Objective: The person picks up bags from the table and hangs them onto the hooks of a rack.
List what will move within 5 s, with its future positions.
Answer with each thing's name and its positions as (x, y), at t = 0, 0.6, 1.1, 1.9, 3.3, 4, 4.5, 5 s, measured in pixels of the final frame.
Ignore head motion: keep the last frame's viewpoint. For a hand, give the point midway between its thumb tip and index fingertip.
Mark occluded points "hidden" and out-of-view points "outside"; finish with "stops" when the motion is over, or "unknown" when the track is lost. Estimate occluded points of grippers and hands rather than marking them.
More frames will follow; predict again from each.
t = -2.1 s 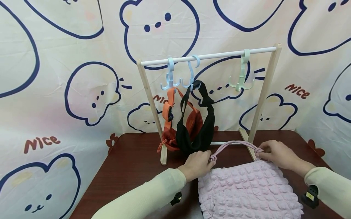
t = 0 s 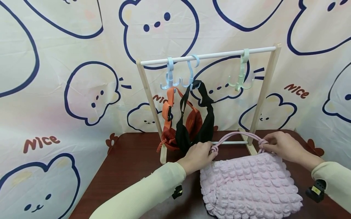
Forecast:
pink puffy handbag: (248, 184) (247, 181) (246, 178) (245, 174) (243, 165) (240, 159) (239, 156) (240, 153)
left hand: (211, 152) (210, 149) (209, 147) (209, 144) (209, 138) (208, 134) (208, 133) (209, 131)
right hand: (256, 145) (256, 143) (257, 141) (257, 137) (257, 130) (256, 128) (256, 124) (258, 121)

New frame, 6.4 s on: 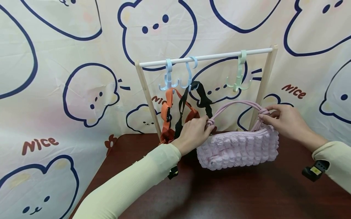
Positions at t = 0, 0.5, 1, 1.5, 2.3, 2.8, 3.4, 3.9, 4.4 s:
pink puffy handbag: (238, 148) (237, 147) (237, 145) (237, 143) (237, 140) (237, 139) (236, 137) (236, 135) (235, 134)
left hand: (207, 126) (205, 125) (204, 122) (204, 119) (204, 116) (203, 114) (204, 111) (204, 107) (204, 104)
right hand: (257, 115) (255, 113) (256, 112) (256, 109) (257, 106) (258, 103) (260, 101) stops

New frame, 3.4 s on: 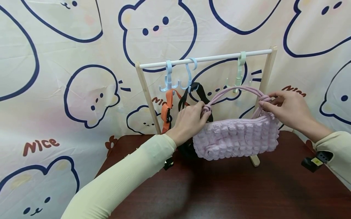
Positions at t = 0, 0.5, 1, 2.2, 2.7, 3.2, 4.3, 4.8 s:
pink puffy handbag: (236, 137) (236, 136) (235, 135) (232, 136) (232, 136) (230, 138) (228, 141) (228, 142)
right hand: (259, 102) (260, 100) (259, 100) (253, 103) (252, 103) (251, 105) (249, 110) (249, 112)

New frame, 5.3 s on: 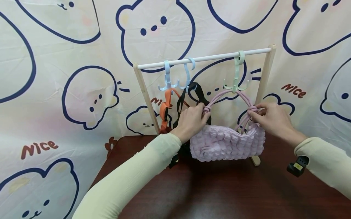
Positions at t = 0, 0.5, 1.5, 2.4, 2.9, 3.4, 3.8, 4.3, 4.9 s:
left hand: (203, 113) (205, 115) (208, 119) (210, 121) (212, 123) (212, 123) (210, 121) (209, 121) (207, 120)
right hand: (247, 112) (246, 112) (245, 113) (242, 113) (241, 113) (239, 112) (240, 112) (241, 112) (243, 110)

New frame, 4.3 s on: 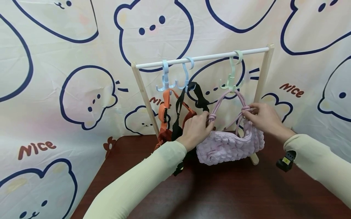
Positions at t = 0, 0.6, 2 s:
right hand: (240, 111) (242, 109) (248, 112)

